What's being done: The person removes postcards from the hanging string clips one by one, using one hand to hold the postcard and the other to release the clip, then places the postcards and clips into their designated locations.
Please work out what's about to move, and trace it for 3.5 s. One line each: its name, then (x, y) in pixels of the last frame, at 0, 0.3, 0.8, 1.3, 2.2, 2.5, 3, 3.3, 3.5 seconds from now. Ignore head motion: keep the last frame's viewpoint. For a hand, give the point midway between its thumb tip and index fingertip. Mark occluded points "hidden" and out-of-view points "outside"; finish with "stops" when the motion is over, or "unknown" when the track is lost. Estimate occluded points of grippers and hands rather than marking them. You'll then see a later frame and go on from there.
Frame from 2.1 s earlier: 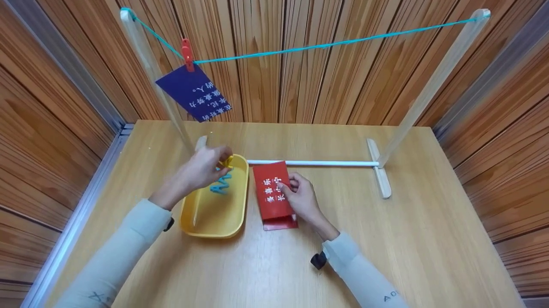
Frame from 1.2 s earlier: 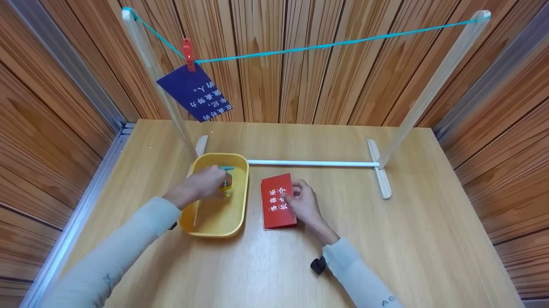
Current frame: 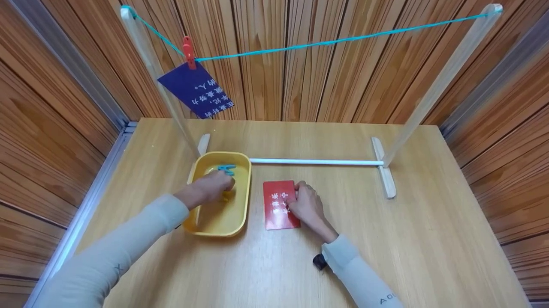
left hand: (231, 193) (229, 193) (230, 193) (229, 193) (232, 191) (233, 190) (243, 161) (236, 134) (228, 115)
right hand: (294, 195) (295, 195) (295, 196) (294, 195) (293, 185) (287, 181) (272, 170) (265, 165) (262, 162)

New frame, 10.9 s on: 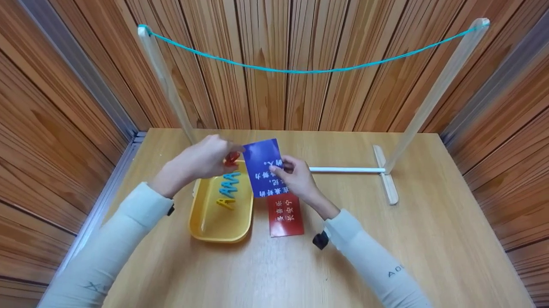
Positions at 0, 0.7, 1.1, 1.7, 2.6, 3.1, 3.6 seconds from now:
dark blue postcard: hidden (276, 181) (277, 191) (283, 205) (284, 211) stops
red clothespin: hidden (227, 185) (228, 195) (226, 203) (228, 210) stops

